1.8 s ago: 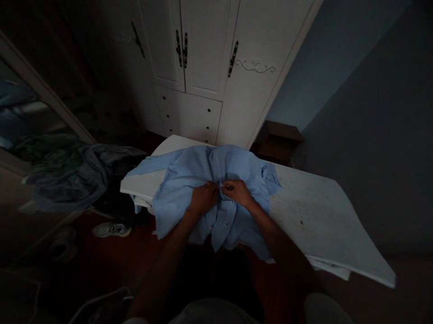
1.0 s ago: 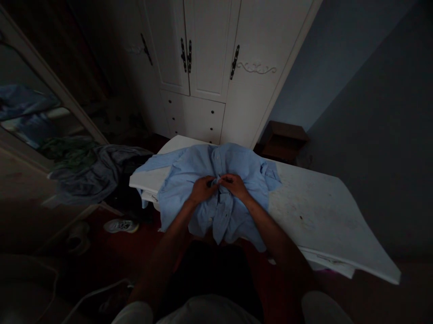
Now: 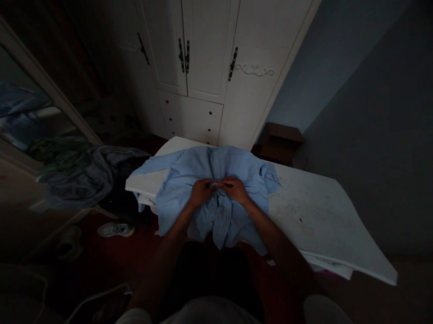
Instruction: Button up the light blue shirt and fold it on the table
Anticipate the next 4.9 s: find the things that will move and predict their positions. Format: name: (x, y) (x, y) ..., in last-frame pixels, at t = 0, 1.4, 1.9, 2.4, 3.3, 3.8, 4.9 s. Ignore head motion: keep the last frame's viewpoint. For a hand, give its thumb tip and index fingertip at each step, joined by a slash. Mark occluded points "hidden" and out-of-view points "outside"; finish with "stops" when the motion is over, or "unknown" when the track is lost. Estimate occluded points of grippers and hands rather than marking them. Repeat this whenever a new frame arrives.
left hand: (219, 184)/(217, 186) (217, 186)/(217, 185) (217, 186)/(217, 186) (219, 184)/(214, 176) (215, 180)/(215, 180) (221, 176)/(218, 173) (220, 175)/(218, 176)
right hand: (218, 184)/(215, 184) (218, 185)/(217, 182) (218, 184)/(217, 183) (233, 180)/(231, 181) (216, 179)/(214, 180) (220, 171)/(222, 176) (219, 174)/(219, 176)

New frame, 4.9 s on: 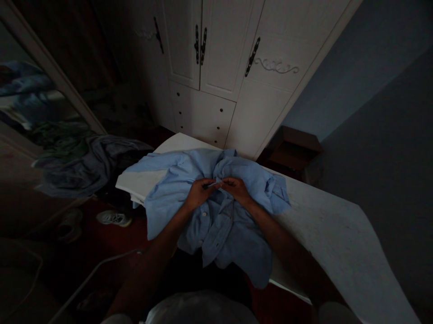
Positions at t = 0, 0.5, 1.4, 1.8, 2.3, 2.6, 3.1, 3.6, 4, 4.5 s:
left hand: (220, 185)/(219, 185) (216, 187)/(219, 186) (217, 188)/(218, 186) (216, 187)/(218, 185) (219, 189)/(218, 186) (209, 179)/(208, 177) (218, 188)/(219, 182) (219, 188)/(220, 179) (223, 182)/(223, 181) (221, 183)/(222, 184)
right hand: (219, 184)/(219, 185) (219, 187)/(217, 188) (219, 187)/(217, 183) (221, 185)/(215, 184) (220, 185)/(216, 185) (228, 182)/(226, 182) (231, 186)/(229, 189) (223, 183)/(218, 178) (226, 180)/(225, 173) (223, 181)/(221, 176)

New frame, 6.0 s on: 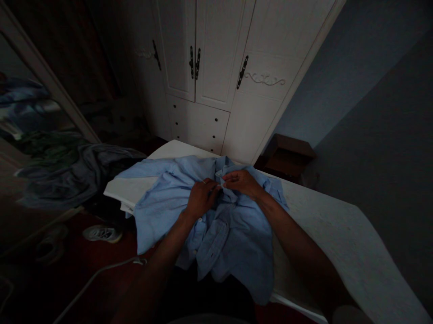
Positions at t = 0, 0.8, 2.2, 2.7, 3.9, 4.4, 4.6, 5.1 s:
left hand: (220, 187)/(221, 187) (217, 185)/(218, 186) (222, 191)/(219, 186) (218, 187)/(219, 185) (227, 177)/(225, 178) stops
right hand: (223, 186)/(222, 180) (218, 183)/(211, 182) (242, 185)/(231, 184) (225, 184)/(222, 184) (229, 178)/(221, 174) (229, 176)/(226, 175) stops

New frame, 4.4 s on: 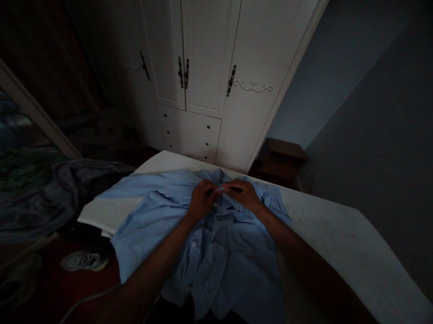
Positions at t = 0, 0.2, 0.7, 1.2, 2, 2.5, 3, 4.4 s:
left hand: (221, 189)/(220, 191) (222, 190)/(220, 191) (224, 191)/(219, 190) (223, 192)/(220, 195) (225, 194)/(218, 194) (225, 193)/(218, 195) (224, 194)/(217, 194) (218, 198)/(220, 192)
right hand: (224, 189)/(221, 188) (225, 189)/(221, 188) (224, 187)/(221, 187) (222, 188)/(219, 189) (222, 189)/(220, 190) (222, 189)/(220, 190) (223, 189)/(221, 190) (228, 209)/(233, 218)

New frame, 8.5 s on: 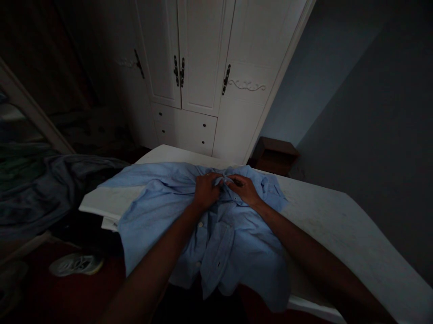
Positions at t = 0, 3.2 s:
light blue button-up shirt: (214, 218) (232, 157)
left hand: (222, 181)/(225, 178) outside
right hand: (226, 182)/(224, 182) (426, 20)/(403, 20)

